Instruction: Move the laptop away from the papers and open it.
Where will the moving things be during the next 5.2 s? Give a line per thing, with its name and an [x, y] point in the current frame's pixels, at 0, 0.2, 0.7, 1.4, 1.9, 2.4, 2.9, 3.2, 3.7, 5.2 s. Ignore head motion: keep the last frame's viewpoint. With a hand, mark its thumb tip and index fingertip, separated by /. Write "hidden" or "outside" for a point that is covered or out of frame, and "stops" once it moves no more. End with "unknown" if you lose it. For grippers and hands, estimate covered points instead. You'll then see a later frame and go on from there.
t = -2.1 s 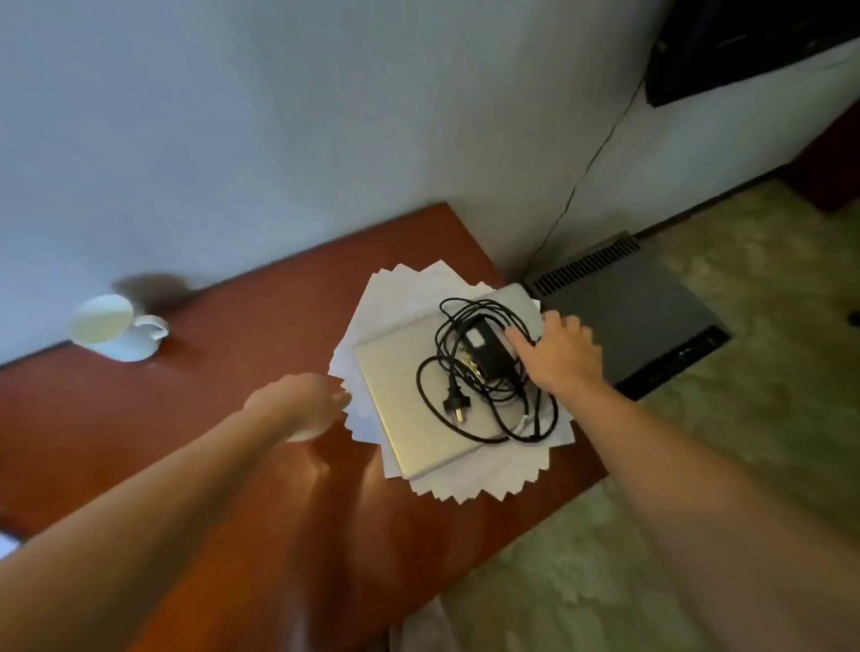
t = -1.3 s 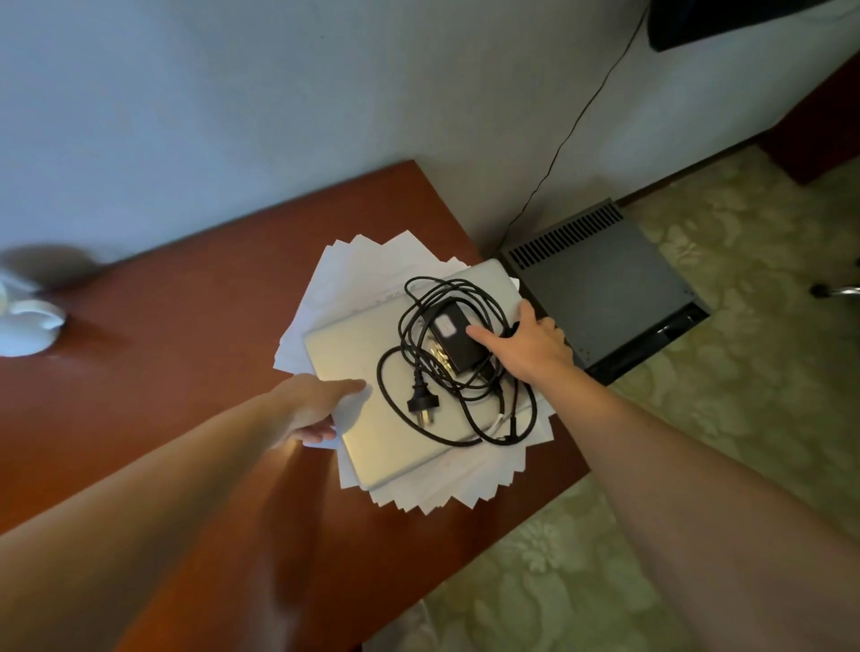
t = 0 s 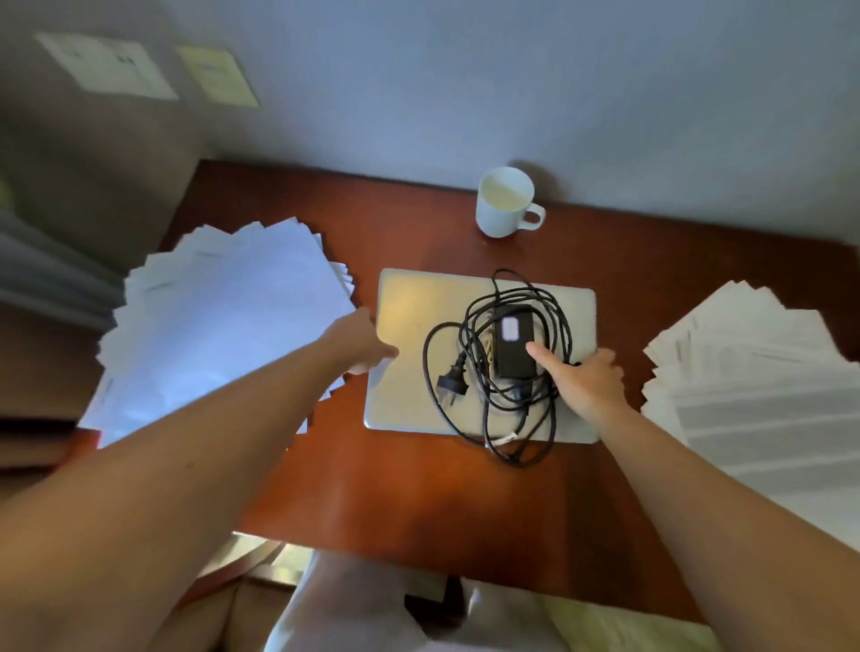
silver laptop: [464, 356] [452, 362] [464, 370] [474, 365] [474, 365] [474, 365] [474, 365] [474, 365] [474, 365] [468, 420]
black power adapter with cord: [508, 354] [496, 358] [499, 366] [502, 359] [476, 355] [347, 331] [289, 323] [293, 333] [277, 323] [277, 323]
left hand: [401, 351]/[375, 329] [392, 358]/[372, 335] [396, 349]/[369, 315] [448, 330]/[452, 343] [478, 342]/[468, 347] [332, 330]/[325, 315] [277, 307]/[244, 293] [286, 277]/[249, 239] [460, 317]/[462, 278] [452, 437]/[458, 396]
right hand: [530, 346]/[597, 354] [516, 350]/[590, 364] [516, 355]/[582, 335] [504, 362]/[523, 368] [484, 361]/[502, 353] [350, 336]/[357, 329] [304, 317]/[313, 321] [319, 306]/[335, 281] [478, 337]/[492, 314] [475, 456]/[492, 411]

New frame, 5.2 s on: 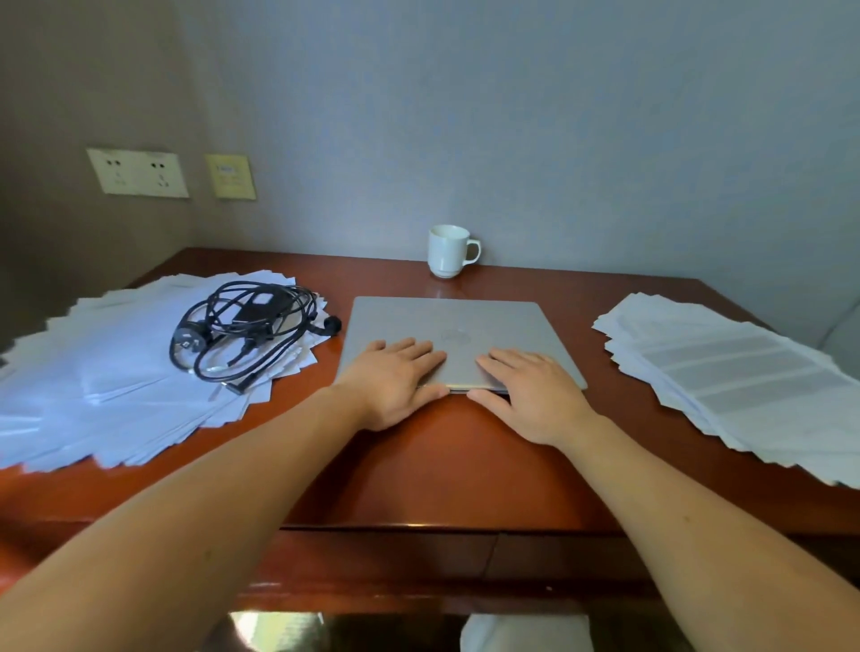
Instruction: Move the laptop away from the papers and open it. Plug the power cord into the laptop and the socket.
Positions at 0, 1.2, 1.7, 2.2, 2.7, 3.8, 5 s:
silver laptop: [457, 341] [468, 344] [461, 301] [458, 302] [457, 297] [451, 288] [446, 287]
left hand: [442, 377]/[440, 354] [451, 320]/[424, 320] [451, 195]/[432, 194] [486, 241]/[481, 178] [494, 205]/[470, 153] [381, 218]/[365, 175] [208, 296]/[217, 305]
right hand: [472, 388]/[478, 356] [494, 377]/[500, 310] [489, 375]/[486, 320] [480, 330]/[486, 307] [477, 332]/[481, 312] [429, 311]/[439, 291] [324, 285]/[311, 299]

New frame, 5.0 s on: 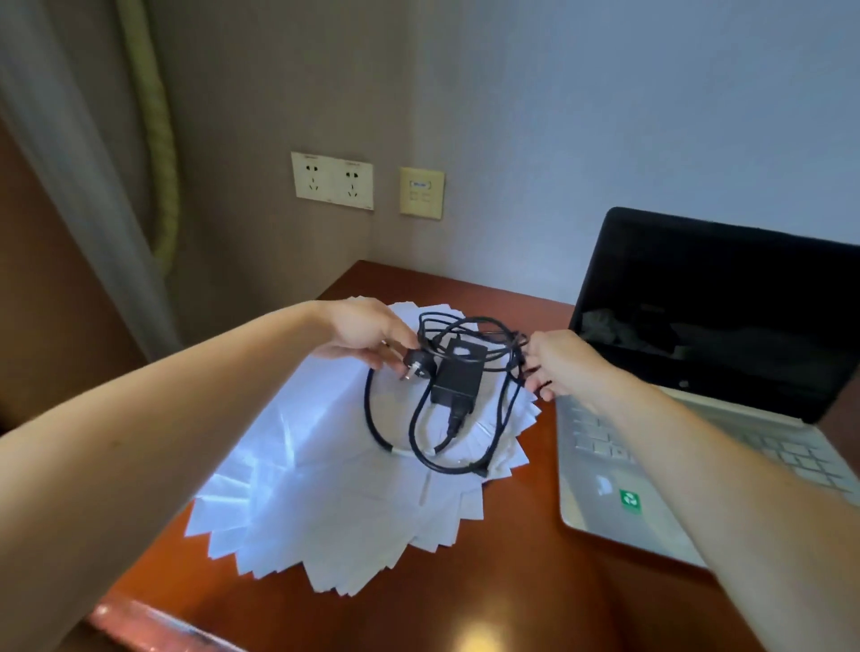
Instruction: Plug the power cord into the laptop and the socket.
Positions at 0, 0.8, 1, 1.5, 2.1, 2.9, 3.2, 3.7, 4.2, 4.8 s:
black power adapter with cord: [458, 376] [471, 384] [473, 391] [467, 402] [466, 382] [466, 378] [468, 376] [469, 370] [492, 343] [544, 354]
left hand: [410, 348]/[415, 358] [421, 325]/[422, 315] [455, 298]/[460, 308] [515, 373]/[508, 368] [444, 290]/[448, 321] [462, 310]/[439, 322] [519, 196]/[523, 221] [624, 54]/[614, 72] [700, 30]/[689, 38] outside/[851, 198]
right hand: [536, 353]/[518, 367] [574, 340]/[563, 330] [564, 339]/[545, 332] [605, 292]/[590, 311] [578, 287]/[569, 295] [656, 222]/[663, 235] [676, 155]/[669, 164] [802, 51]/[793, 61] outside outside

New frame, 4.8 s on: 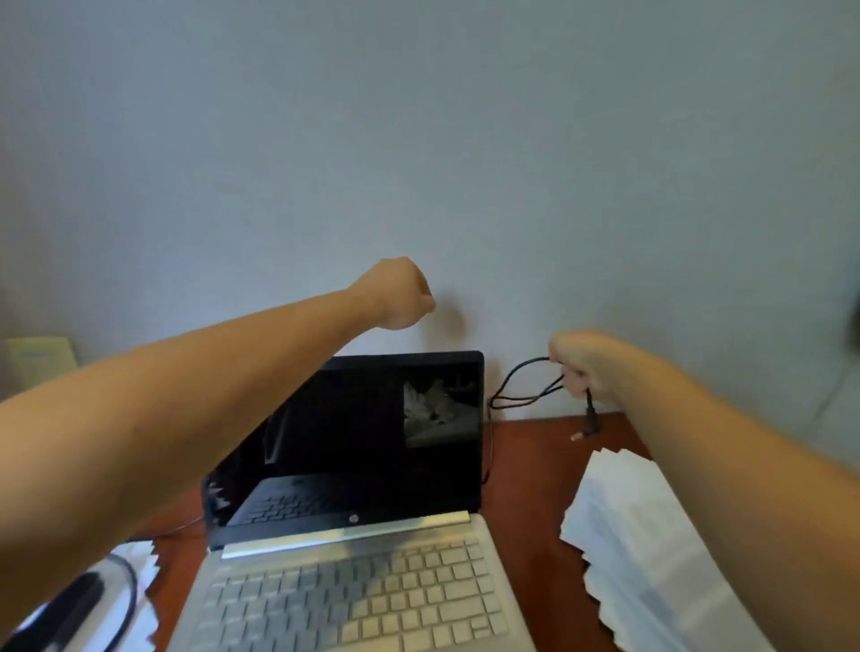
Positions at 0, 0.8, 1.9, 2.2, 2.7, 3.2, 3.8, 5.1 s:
black power adapter with cord: [60, 612] [526, 438] [60, 602] [46, 616] [48, 617] [48, 617] [48, 617] [70, 626]
left hand: [425, 301]/[422, 312] [561, 463]/[569, 507] [481, 543]/[471, 547] [493, 574]/[478, 522] [504, 592]/[478, 519] [499, 593]/[476, 517] [473, 601]/[456, 523] outside
right hand: [562, 363]/[566, 360] [566, 489]/[553, 465] [521, 536]/[521, 536] [510, 528]/[507, 529] [512, 545]/[505, 498] [497, 548]/[503, 505] [491, 549]/[500, 516] [83, 567]/[82, 560]

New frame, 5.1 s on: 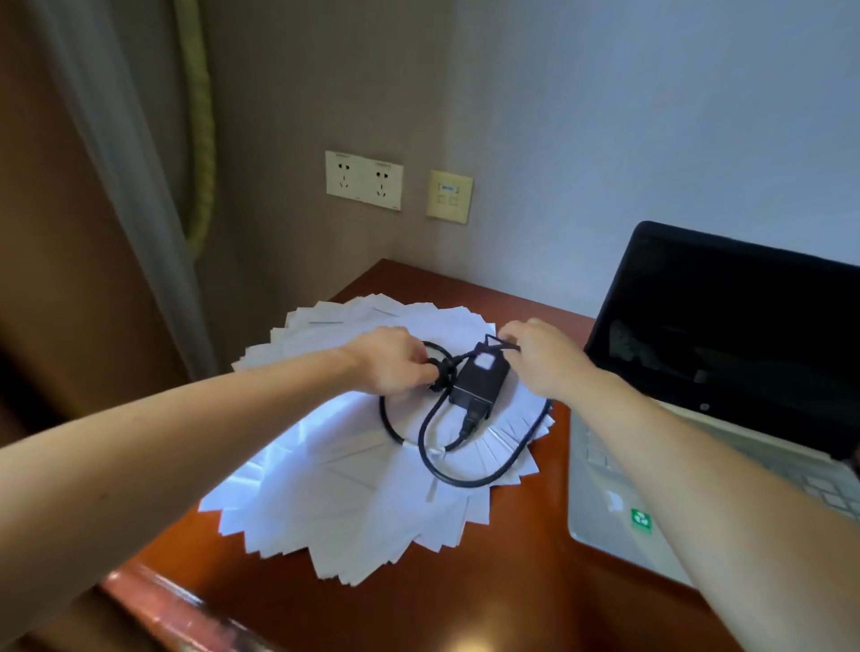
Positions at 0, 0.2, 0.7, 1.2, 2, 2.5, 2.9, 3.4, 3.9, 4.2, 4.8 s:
black power adapter with cord: [478, 380] [479, 381] [463, 416] [466, 377] [513, 309] [430, 242] [373, 218] [369, 192] [370, 189] [371, 189] [377, 184]
left hand: [432, 368]/[411, 378] [431, 339]/[423, 348] [461, 294]/[466, 314] [415, 250]/[415, 267] [430, 237]/[434, 259] [420, 243]/[425, 268] [380, 192]/[386, 212] [373, 195]/[375, 210] [373, 193]/[370, 207] [370, 197]/[372, 208] [375, 192]/[376, 201]
right hand: [513, 346]/[502, 342] [527, 336]/[522, 349] [451, 339]/[439, 350] [476, 399]/[447, 360] [519, 328]/[531, 324] [426, 214]/[420, 232] [378, 200]/[376, 213] [373, 197]/[370, 210] [378, 197]/[371, 208] [377, 197]/[372, 209] [382, 195]/[378, 205]

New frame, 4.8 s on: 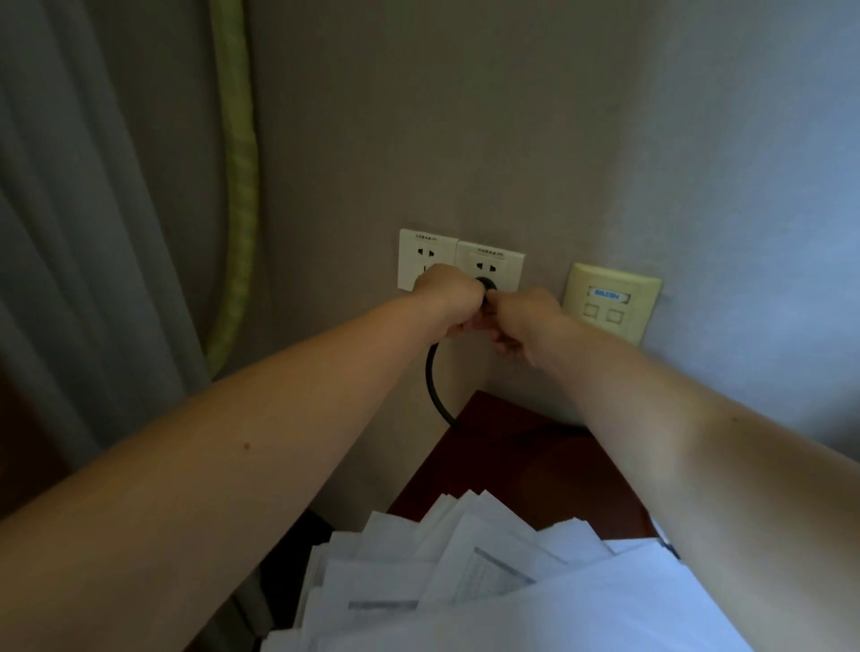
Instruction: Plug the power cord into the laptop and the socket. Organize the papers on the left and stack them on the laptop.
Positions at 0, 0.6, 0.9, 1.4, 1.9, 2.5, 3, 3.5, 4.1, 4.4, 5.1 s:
black power adapter with cord: [484, 289] outside stops
white paper sheets: [511, 598] [511, 598] [511, 598] [479, 605] [476, 584] [459, 579] [456, 564] [449, 557] [440, 553] [438, 543] [435, 547]
left hand: [474, 295]/[478, 310] [458, 290]/[445, 314] [559, 536]/[547, 552] outside outside outside outside outside outside outside outside
right hand: [485, 299]/[478, 315] [528, 313]/[510, 327] [599, 475]/[581, 484] outside outside outside outside outside outside outside outside

